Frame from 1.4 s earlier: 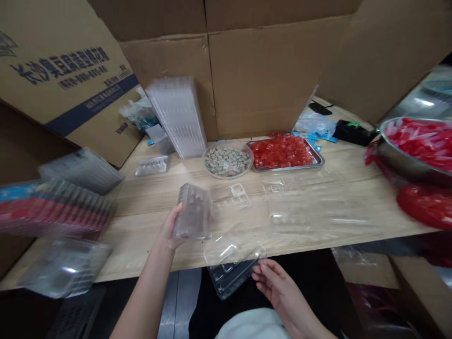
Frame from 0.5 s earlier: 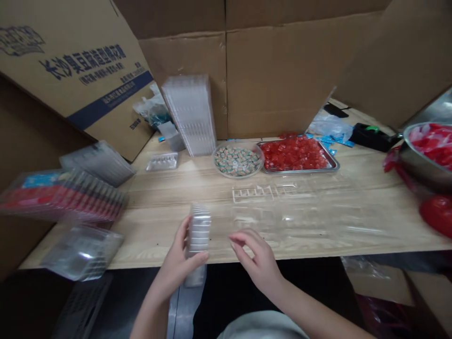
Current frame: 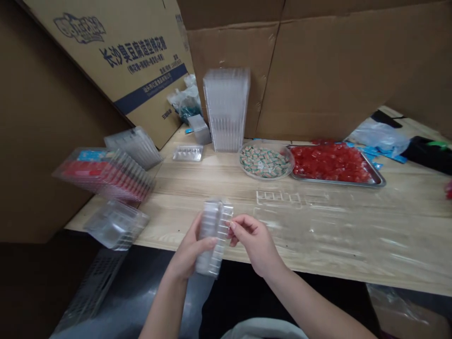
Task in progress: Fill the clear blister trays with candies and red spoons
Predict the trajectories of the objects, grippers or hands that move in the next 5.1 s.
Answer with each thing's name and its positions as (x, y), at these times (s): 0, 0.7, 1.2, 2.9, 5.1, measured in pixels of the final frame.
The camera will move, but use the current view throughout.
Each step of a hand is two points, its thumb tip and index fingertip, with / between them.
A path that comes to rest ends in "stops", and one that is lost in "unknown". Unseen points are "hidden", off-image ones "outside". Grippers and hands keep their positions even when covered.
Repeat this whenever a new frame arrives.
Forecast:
stack of clear blister trays: (212, 237) (222, 225) (188, 211) (184, 216) (190, 236)
clear blister tray: hidden hidden (230, 217) (232, 189) (232, 189)
left hand: (215, 237)/(211, 211) (235, 216)/(230, 190) (198, 201)/(189, 178) (195, 220)/(174, 184) unknown
right hand: (230, 221)/(230, 228) (230, 210)/(228, 212) (243, 201)/(243, 207) (206, 205)/(202, 201) (200, 228)/(191, 227)

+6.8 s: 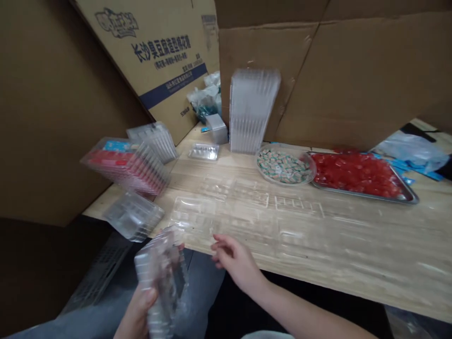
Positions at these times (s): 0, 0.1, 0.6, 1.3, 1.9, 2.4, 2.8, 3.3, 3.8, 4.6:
stack of clear blister trays: (162, 282) (166, 278) (171, 261) (177, 242) (194, 242) (189, 241) (190, 244) (220, 240) (183, 225) (140, 211)
clear blister tray: (249, 195) (249, 195) (249, 195) (249, 195) (249, 195) (261, 196) (268, 200) stops
clear blister tray: (247, 231) (247, 229) (263, 233) stops
clear blister tray: (215, 188) (215, 188) (206, 185) (202, 174) (216, 186) (220, 189) stops
clear blister tray: hidden hidden hidden hidden hidden hidden hidden hidden (238, 222) (210, 193)
left hand: (156, 267)/(158, 234) (153, 280)/(163, 234) unknown
right hand: (217, 244)/(213, 232) (225, 222)/(215, 215) (210, 195)/(206, 189) (208, 184)/(200, 178) (225, 196)/(219, 195) (241, 196)/(236, 184) (258, 209)/(252, 203) (232, 221)/(231, 225) (262, 213)/(259, 218) (225, 188)/(224, 191)

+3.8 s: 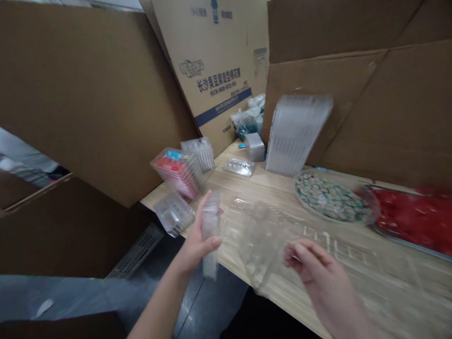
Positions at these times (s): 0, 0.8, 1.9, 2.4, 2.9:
stack of clear blister trays: (211, 234) (177, 210) (166, 207) stops
clear blister tray: hidden hidden (217, 191) (213, 197) (224, 199)
clear blister tray: (265, 247) (240, 209) (243, 234) (236, 236) (236, 236)
left hand: (221, 239)/(210, 195) (158, 212)/(182, 204) (214, 195)/(220, 193) (203, 203)/(213, 198) (255, 228)/(250, 208)
right hand: (294, 245)/(289, 250) (256, 208)/(254, 210) (239, 237)/(241, 218) (261, 286)/(255, 255) outside

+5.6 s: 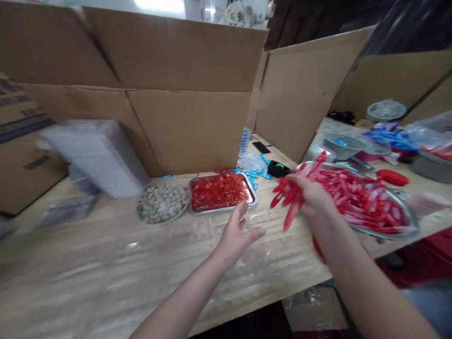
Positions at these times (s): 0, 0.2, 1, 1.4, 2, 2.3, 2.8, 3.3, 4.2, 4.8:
bunch of red spoons: (298, 202) (221, 237) (173, 280) (192, 271) (189, 285) (194, 292) (190, 279) (202, 282) (199, 288) (179, 274)
red spoon: hidden hidden hidden (257, 229) (291, 266) (287, 270) (287, 264) stops
red spoon: hidden hidden hidden hidden hidden hidden (252, 239) (269, 226) stops
left hand: (260, 231)/(247, 206) (223, 221)/(221, 208) (181, 254)/(180, 240) (202, 245)/(198, 243) (209, 265)/(204, 255) (213, 270)/(212, 261) (209, 257)/(204, 258) (223, 265)/(221, 261) (220, 285)/(223, 278) (195, 254)/(193, 251)

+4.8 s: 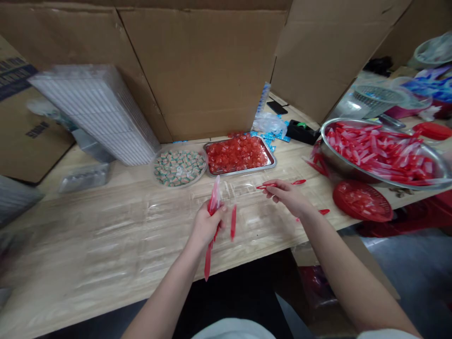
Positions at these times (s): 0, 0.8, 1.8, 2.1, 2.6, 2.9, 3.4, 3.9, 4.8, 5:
bunch of red spoons: (212, 224) (232, 235) (237, 222) (241, 221) (203, 223) (205, 229) (218, 272) (211, 264) (197, 224) (184, 244)
red spoon: (267, 187) (273, 212) (249, 231) (246, 234) (255, 196) stops
red spoon: hidden hidden hidden hidden hidden hidden (262, 222) (310, 223) (271, 231) (271, 231)
red spoon: hidden hidden hidden hidden hidden hidden hidden hidden (220, 243) (245, 237)
left hand: (226, 207)/(222, 206) (229, 240)/(227, 238) (235, 236)/(231, 229) (241, 235)/(234, 229) (226, 216)/(213, 216) (227, 218)/(215, 219) (250, 246)/(248, 249) (222, 222)/(223, 224) (185, 205)/(187, 206) (201, 233)/(194, 230)
right hand: (267, 186)/(264, 186) (274, 215)/(270, 211) (250, 233)/(244, 229) (248, 239)/(237, 233) (262, 195)/(257, 193) (268, 195)/(261, 187) (268, 221)/(264, 219) (300, 225)/(294, 220) (223, 257)/(216, 257) (238, 245)/(232, 246)

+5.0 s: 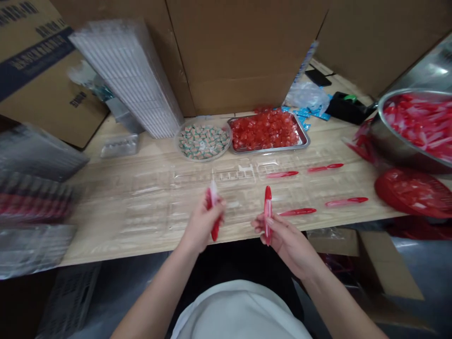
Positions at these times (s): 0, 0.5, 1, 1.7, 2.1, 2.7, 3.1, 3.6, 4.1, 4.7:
bunch of red spoons: (213, 209) (223, 218) (221, 215) hidden hidden hidden hidden hidden hidden hidden
red spoon: (268, 215) (241, 217) stops
red spoon: hidden hidden hidden (183, 189) (192, 179) (189, 177) (187, 178) (190, 185) (188, 184) (185, 185)
left hand: (229, 201)/(222, 199) (225, 223)/(222, 223) (236, 222)/(223, 220) (175, 180)/(175, 174) (191, 183)/(198, 178) (176, 168)/(172, 163) (176, 172)/(169, 166) (181, 185)/(181, 183) (205, 186)/(209, 183) (222, 183)/(223, 183)
right hand: (266, 218)/(259, 218) (295, 211)/(293, 203) (264, 213)/(261, 203) (227, 182)/(225, 182) (253, 202)/(248, 199) (269, 203)/(262, 200) (251, 194)/(246, 192) (235, 185)/(235, 181) (238, 183)/(233, 179) (235, 178)/(231, 177)

